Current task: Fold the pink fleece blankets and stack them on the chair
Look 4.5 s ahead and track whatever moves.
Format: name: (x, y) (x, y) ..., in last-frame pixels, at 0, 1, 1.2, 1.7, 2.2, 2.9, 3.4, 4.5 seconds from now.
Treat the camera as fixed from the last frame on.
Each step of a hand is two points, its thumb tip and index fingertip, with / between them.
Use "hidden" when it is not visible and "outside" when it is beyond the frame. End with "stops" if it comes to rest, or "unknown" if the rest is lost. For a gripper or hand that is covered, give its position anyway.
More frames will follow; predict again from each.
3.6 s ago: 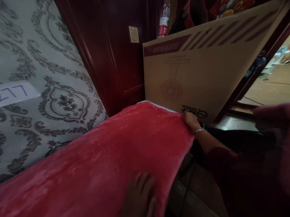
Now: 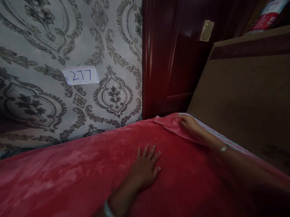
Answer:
pink fleece blanket: hidden (103, 178) (111, 174) stops

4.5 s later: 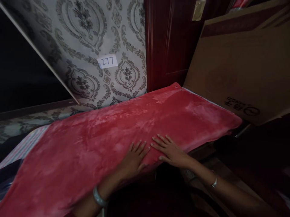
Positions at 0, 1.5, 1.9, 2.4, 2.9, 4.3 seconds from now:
left hand: (146, 164)/(151, 148) (97, 165)/(98, 154) (95, 165)/(95, 153) (97, 163)/(95, 153) (113, 172)/(111, 156) (108, 133)/(107, 127)
right hand: (157, 159)/(150, 145) (163, 105)/(164, 102) (117, 142)/(110, 135) (119, 174)/(112, 172) (135, 159)/(128, 152) (135, 132)/(133, 126)

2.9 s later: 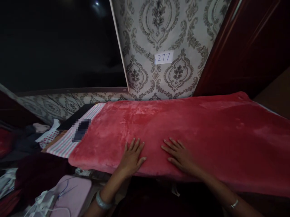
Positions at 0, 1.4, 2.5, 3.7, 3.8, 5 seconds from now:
left hand: (145, 157)/(145, 143) (146, 122)/(145, 116) (115, 114)/(111, 113) unknown
right hand: (167, 157)/(161, 146) (171, 131)/(169, 124) (154, 126)/(152, 119) (248, 135)/(252, 132) (233, 133)/(237, 128) (152, 194)/(144, 174)

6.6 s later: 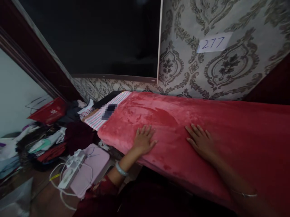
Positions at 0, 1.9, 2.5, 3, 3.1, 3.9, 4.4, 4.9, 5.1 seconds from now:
pink fleece blanket: (199, 139) (180, 134) (177, 132) (177, 132) (177, 132) (183, 133) (190, 135) stops
left hand: (157, 141)/(156, 130) (102, 121)/(103, 116) (111, 121)/(105, 113) (107, 116)/(100, 110) (106, 116)/(99, 110) (117, 108)/(115, 108) (130, 108)/(130, 104) (148, 107)/(145, 103) (166, 115)/(164, 109)

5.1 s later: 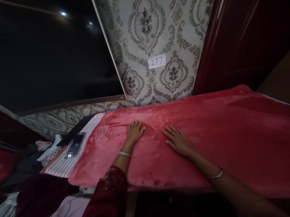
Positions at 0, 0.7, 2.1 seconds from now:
left hand: (144, 127)/(141, 122) (133, 123)/(134, 119) (139, 124)/(138, 120)
right hand: (166, 141)/(162, 132) (144, 145)/(141, 134) (261, 143)/(263, 136)

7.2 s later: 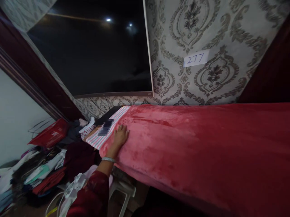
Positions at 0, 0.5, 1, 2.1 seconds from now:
left hand: (128, 130)/(126, 126) (145, 124)/(144, 120) (158, 122)/(157, 117) (185, 125)/(183, 120)

